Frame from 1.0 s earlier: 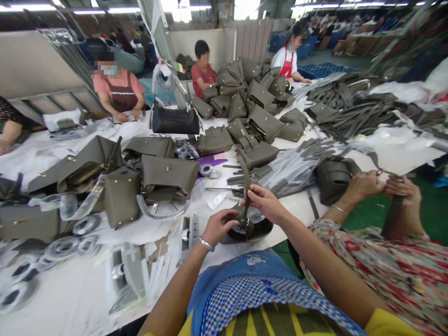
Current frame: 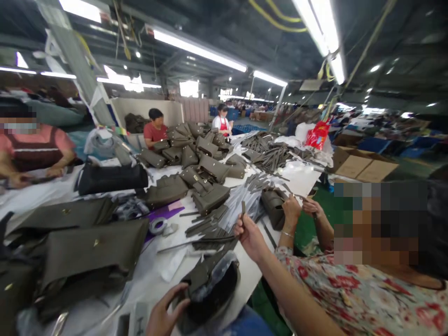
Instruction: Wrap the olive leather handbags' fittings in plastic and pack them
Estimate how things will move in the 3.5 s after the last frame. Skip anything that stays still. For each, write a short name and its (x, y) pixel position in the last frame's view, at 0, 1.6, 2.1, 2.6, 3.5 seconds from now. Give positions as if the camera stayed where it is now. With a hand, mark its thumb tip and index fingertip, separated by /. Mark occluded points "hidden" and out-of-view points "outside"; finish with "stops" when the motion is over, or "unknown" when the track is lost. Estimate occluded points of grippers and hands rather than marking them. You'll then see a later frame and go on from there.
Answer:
olive handbag with plastic-wrapped strap: (209, 291) hidden hidden (203, 292) (215, 278)

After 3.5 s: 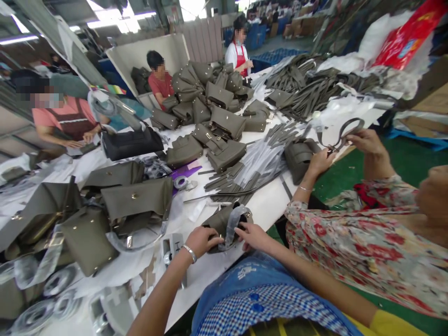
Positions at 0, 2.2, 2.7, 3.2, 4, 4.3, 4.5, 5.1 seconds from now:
olive handbag with plastic-wrapped strap: (225, 226) hidden (240, 225) (236, 231) (239, 227) stops

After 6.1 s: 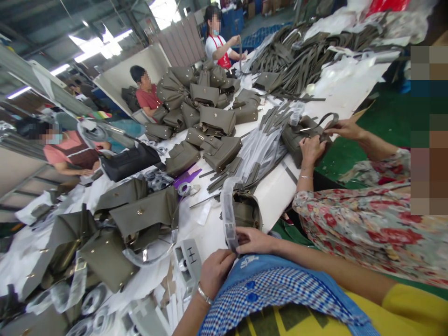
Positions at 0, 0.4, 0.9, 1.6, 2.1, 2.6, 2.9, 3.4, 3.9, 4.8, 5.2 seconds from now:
olive handbag with plastic-wrapped strap: (243, 224) (244, 224) (232, 230) (218, 230) (215, 230) (219, 231) (224, 226) stops
left hand: (233, 262)/(238, 256) (229, 246)/(227, 232) (238, 251)/(238, 247) (226, 227)/(227, 226) (235, 233)/(226, 237) (238, 232)/(233, 243) (242, 232)/(234, 241) (245, 237)/(238, 243) (243, 234)/(238, 239) (243, 234)/(231, 241) (240, 231)/(231, 239)
right hand: (237, 253)/(226, 237) (237, 233)/(228, 225) (191, 241)/(196, 236) (248, 233)/(243, 230) (239, 241)/(239, 232) (243, 242)/(242, 237) (247, 231)/(244, 230) (250, 237)/(248, 236) (248, 233)/(244, 230) (243, 233)/(244, 232) (240, 230)/(242, 230)

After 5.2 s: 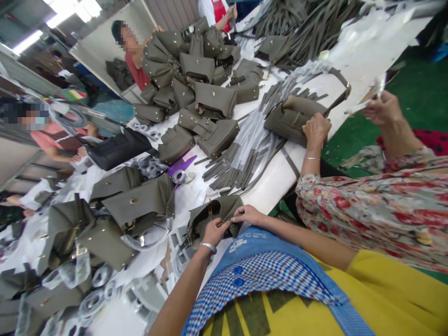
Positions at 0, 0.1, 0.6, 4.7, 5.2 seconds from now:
olive handbag with plastic-wrapped strap: (214, 217) (213, 219) (212, 222) (84, 236) (84, 236)
left hand: (231, 222)/(222, 229) (230, 224)/(222, 232) (229, 225)/(227, 228) outside (227, 321)/(229, 317)
right hand: (232, 221)/(234, 220) (231, 223)/(235, 222) (231, 223)/(234, 223) (288, 314)/(292, 322) unknown

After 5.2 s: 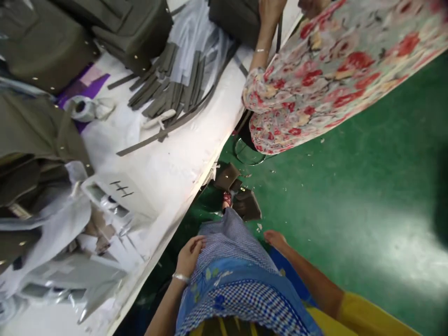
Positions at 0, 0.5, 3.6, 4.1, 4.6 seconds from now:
olive handbag with open flap: (246, 204) hidden (101, 130) hidden (66, 71)
small olive leather pouch: (226, 176) (235, 174) hidden hidden hidden
left hand: (202, 242)/(204, 239) (226, 185)/(222, 180) (13, 102)/(69, 91) (132, 167)/(118, 130) (171, 144)/(175, 142)

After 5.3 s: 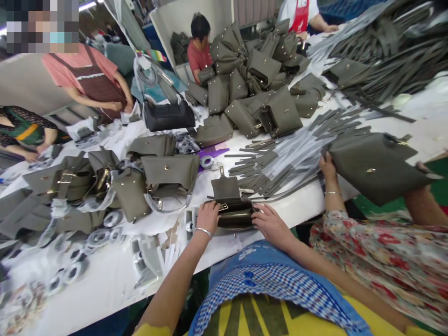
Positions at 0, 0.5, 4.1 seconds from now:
olive handbag with open flap: (233, 210) (226, 216) (235, 209)
right hand: (255, 225)/(252, 225) (250, 234)/(248, 231) (267, 127)/(271, 119)

